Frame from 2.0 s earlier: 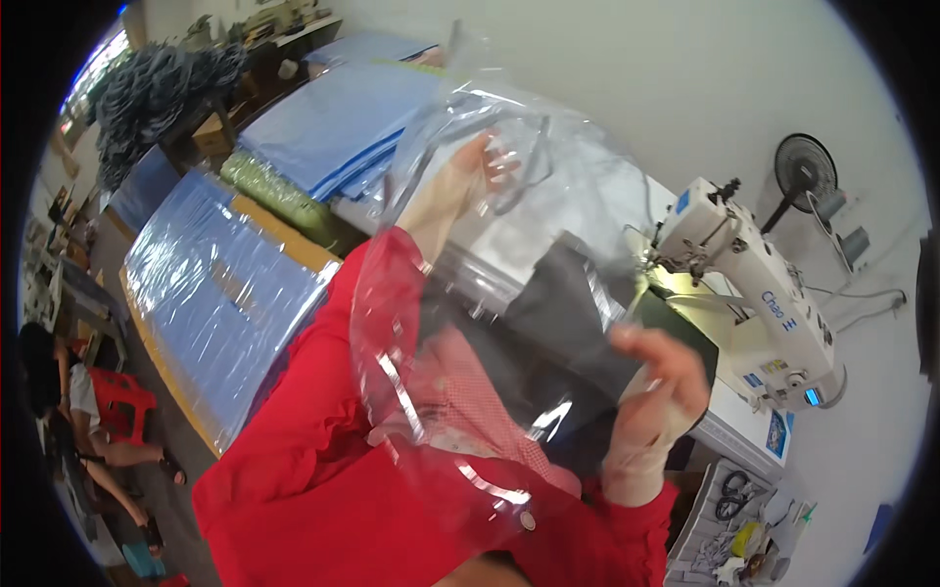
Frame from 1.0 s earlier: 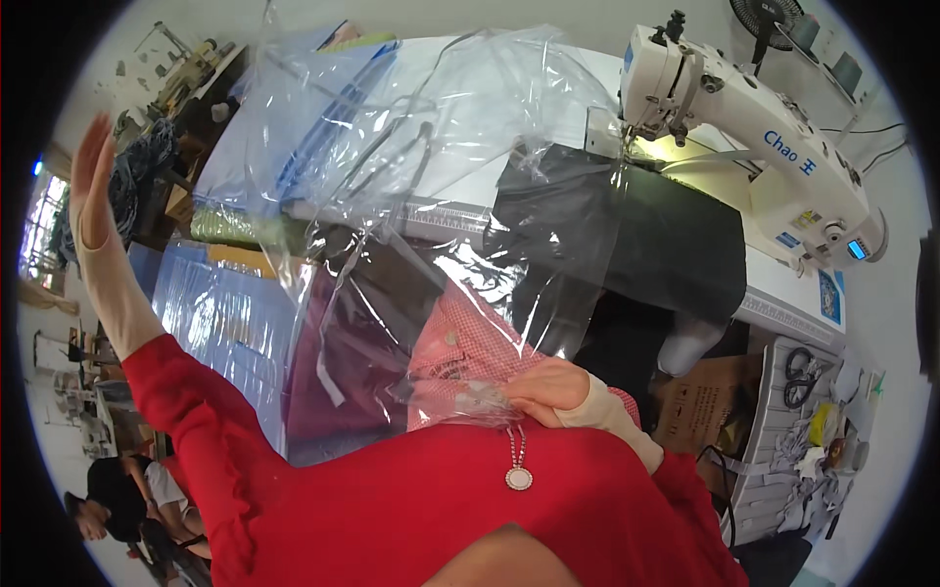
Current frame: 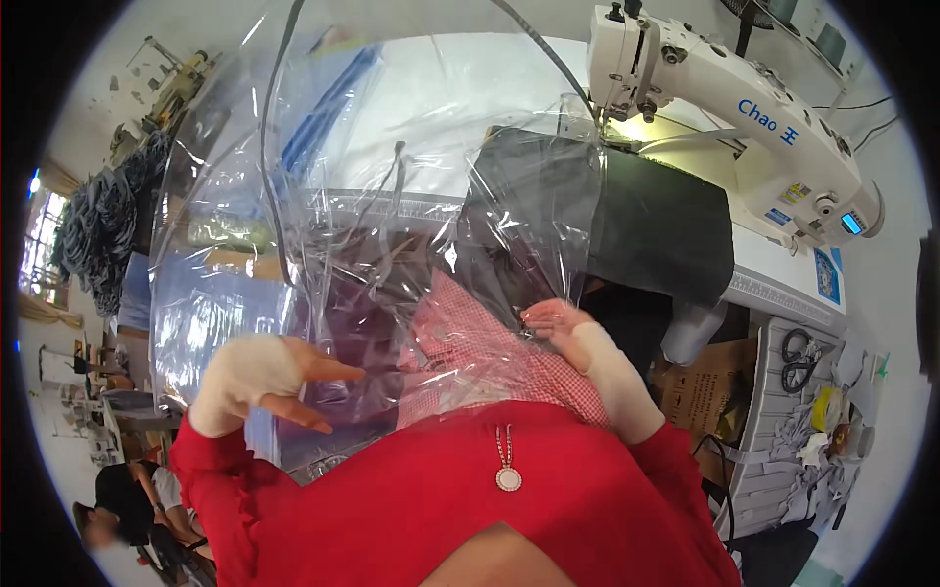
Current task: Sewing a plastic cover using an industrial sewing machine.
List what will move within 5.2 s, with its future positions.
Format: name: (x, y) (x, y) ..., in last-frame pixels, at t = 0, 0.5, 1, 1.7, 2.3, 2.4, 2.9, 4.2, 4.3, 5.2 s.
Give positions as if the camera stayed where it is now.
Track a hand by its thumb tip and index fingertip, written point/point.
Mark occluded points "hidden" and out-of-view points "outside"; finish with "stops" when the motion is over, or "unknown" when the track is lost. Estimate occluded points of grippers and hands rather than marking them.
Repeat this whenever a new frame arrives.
clear plastic cover with gray trim: (382, 220) (425, 207) (429, 203) (421, 193) (410, 175) (417, 174) (418, 180) (420, 181) (421, 176) (415, 259)
left hand: (328, 424)/(357, 369) (310, 86)/(260, 54) (328, 85)/(314, 91) (235, 143)/(223, 152) (548, 153)/(584, 141) (552, 158)/(588, 146) (572, 163)/(594, 153) (589, 167)/(591, 156) (588, 159)/(587, 150) (307, 290)/(282, 274)
right hand: (544, 333)/(529, 314) (544, 265)/(544, 267) (550, 293)/(547, 288) (576, 218)/(585, 231) (576, 229)/(568, 250) (577, 235)/(567, 257) (583, 250)/(572, 268) (571, 286)/(562, 282) (567, 292)/(560, 286) (553, 329)/(545, 324)

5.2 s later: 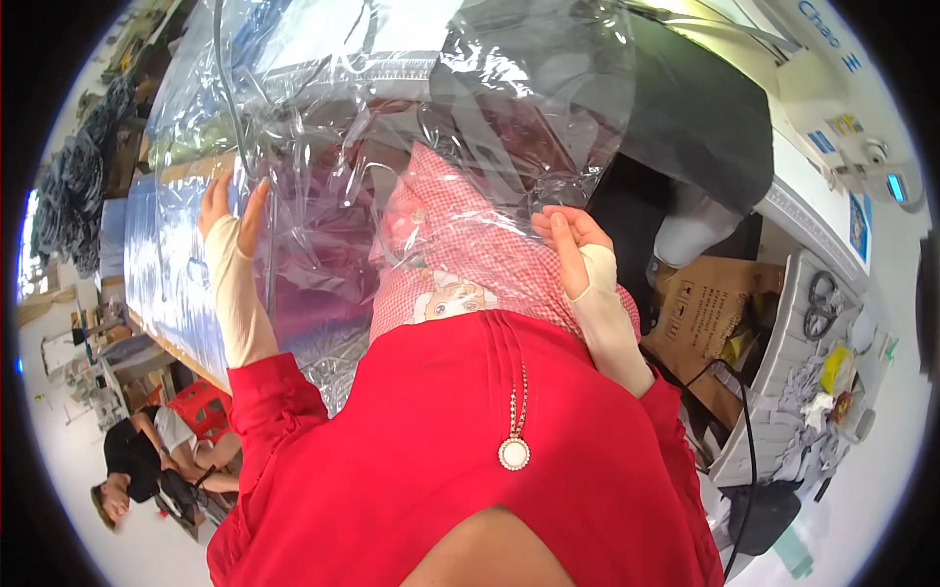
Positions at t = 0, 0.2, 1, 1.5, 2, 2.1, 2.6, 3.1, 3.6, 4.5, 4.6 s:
clear plastic cover with gray trim: (382, 132) (385, 120) (391, 107) (352, 116) (375, 121) (371, 114) (372, 75) (396, 53) (408, 98) (404, 72) (401, 64)
left hand: (261, 187)/(235, 176) (269, 179)/(253, 183) (215, 222)/(185, 219) (95, 236)/(84, 231) (134, 244)/(122, 239) (133, 242)/(121, 237) (117, 163)/(107, 158) (188, 95)/(143, 94) (523, 233)/(556, 215) (437, 204)/(451, 185) (381, 183)/(389, 160)
right hand: (554, 216)/(544, 210) (560, 230)/(545, 225) (569, 218)/(573, 214) (546, 233)/(538, 237) (553, 243)/(545, 248) (562, 238)/(553, 242) (611, 124)/(600, 133) (592, 137)/(579, 149) (585, 202)/(568, 196) (587, 255)/(580, 243) (587, 255)/(578, 244)

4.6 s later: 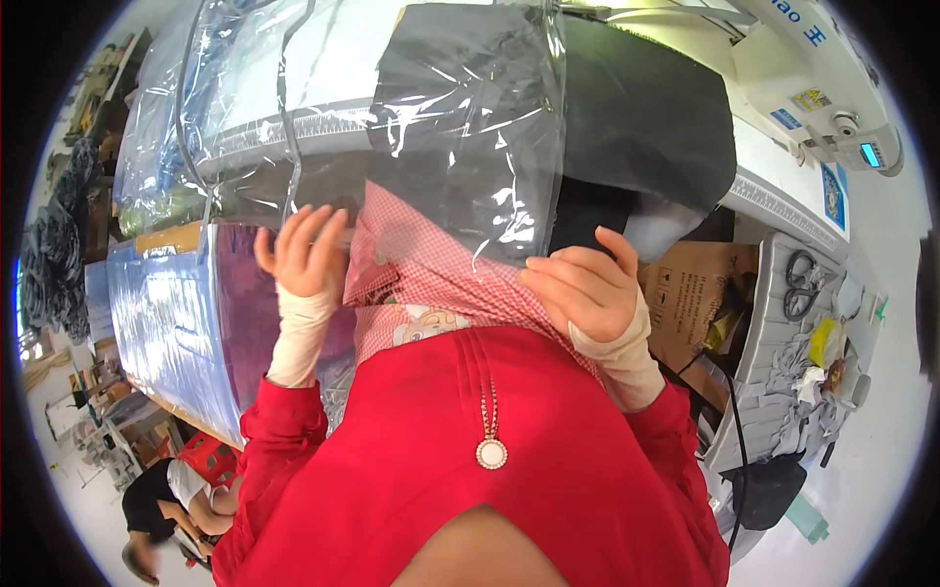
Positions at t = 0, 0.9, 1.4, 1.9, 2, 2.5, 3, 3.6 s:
clear plastic cover with gray trim: (338, 117) (333, 70) (339, 15) outside outside (325, 2) outside (288, 27)
left hand: (341, 234)/(344, 213) (306, 240)/(315, 224) (317, 125)/(330, 108) (346, 41)/(369, 25) (386, 40)/(420, 12) (510, 35)/(525, 12) (511, 32)/(526, 4) (293, 91)/(295, 77)
right hand: (547, 283)/(536, 277) (564, 279)/(544, 262) (570, 142)/(562, 133) (559, 46)/(557, 34) (562, 49)/(558, 36) (571, 56)/(566, 45) (568, 53)/(564, 44) (469, 86)/(457, 66)

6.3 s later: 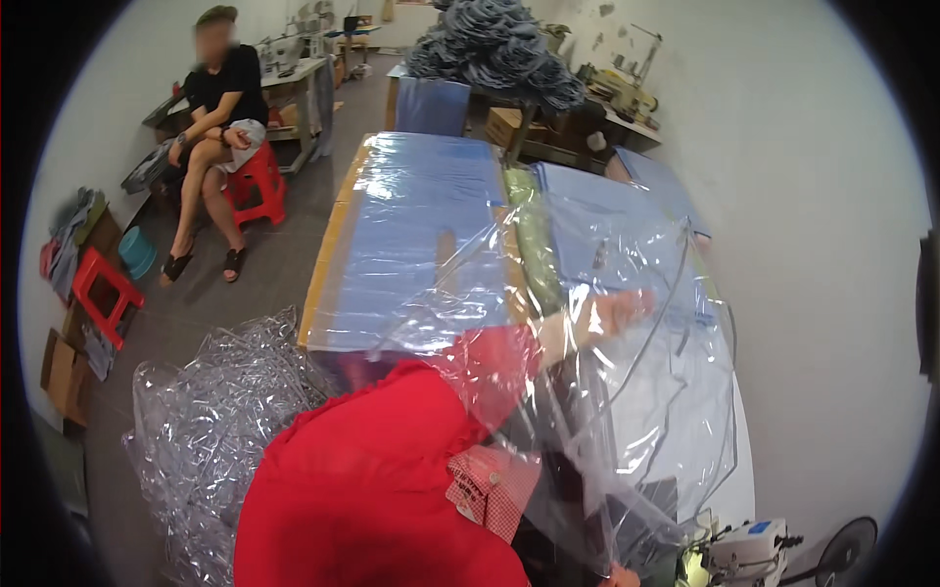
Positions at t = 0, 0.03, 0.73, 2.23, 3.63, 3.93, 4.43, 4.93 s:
clear plastic cover with gray trim: (602, 389) (601, 386) (625, 419) (590, 438) (600, 483) (605, 479) (609, 483) (614, 464)
left hand: (624, 294)/(646, 295) (633, 307)/(653, 310) (688, 402)/(702, 392) (663, 532)/(677, 539) (646, 547)/(669, 549) (648, 546)/(672, 548) (655, 548)/(673, 539) (671, 541)/(687, 531)
right hand: (601, 576)/(593, 577) (607, 577)/(596, 578) outside (544, 581)/(554, 573) outside outside outside outside

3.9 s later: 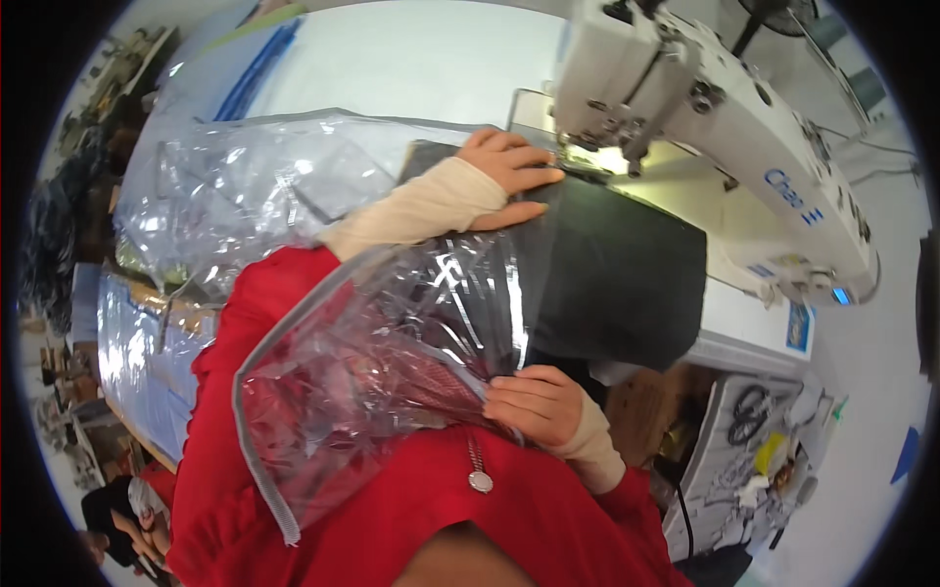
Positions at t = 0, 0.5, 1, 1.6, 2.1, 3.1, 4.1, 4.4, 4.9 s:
clear plastic cover with gray trim: (360, 271) (366, 267) (366, 231) (364, 204) (358, 207) (337, 226) (312, 227) (331, 211) (338, 218)
left hand: (530, 203)/(555, 169) (539, 195)/(541, 162) (546, 163)/(548, 130) (182, 262)/(210, 217) (182, 324)/(156, 335) (300, 301)/(260, 306) (382, 361)/(410, 338) (443, 304)/(474, 287) (442, 303)/(483, 301)
right hand: (505, 413)/(492, 401) (523, 399)/(509, 390) (546, 354)/(537, 340) (552, 313)/(549, 310) (560, 311)/(552, 303) (558, 314)/(554, 305) (511, 342)/(532, 318) (499, 320)/(501, 304) (500, 313)/(493, 299)

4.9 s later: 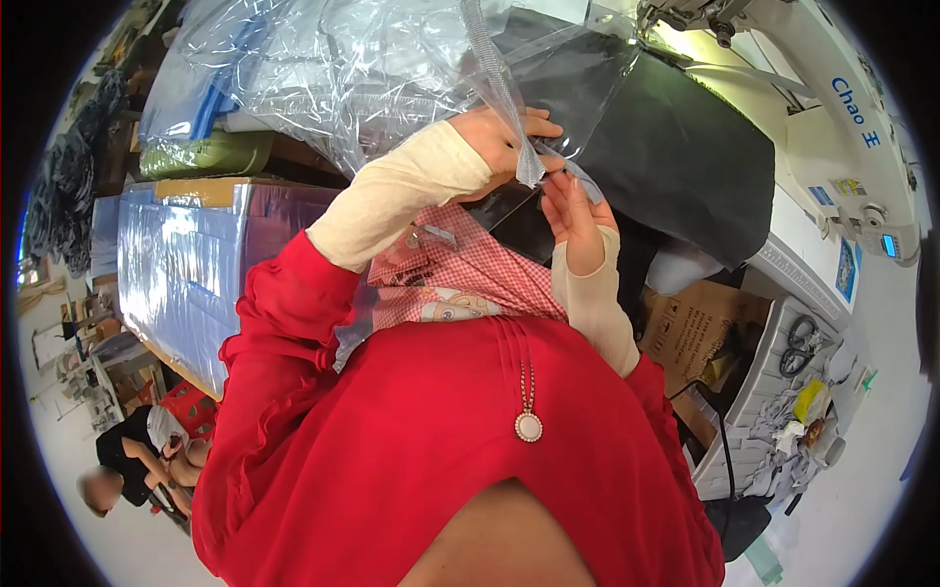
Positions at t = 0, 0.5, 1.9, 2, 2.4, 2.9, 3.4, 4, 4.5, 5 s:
clear plastic cover with gray trim: (404, 73) (401, 74) (405, 32) (394, 42) (401, 54) (395, 32) (372, 28) (375, 31) (384, 42) (393, 36)
left hand: (512, 168)/(559, 165) (527, 164)/(553, 159) (564, 168)/(579, 154) (564, 170)/(579, 156) (567, 172)/(580, 160) (564, 185)/(573, 175) (487, 177)/(515, 163) (553, 167)/(571, 157) (543, 163)/(557, 156) (515, 172)/(554, 163)
right hand: (576, 181)/(566, 170) (578, 164)/(564, 163) (597, 169)/(601, 162) (594, 182)/(610, 167) (580, 178)/(591, 149) (594, 165)/(596, 161) (582, 157)/(584, 148) (584, 166)/(583, 162) (552, 175)/(558, 163) (527, 214)/(518, 202)

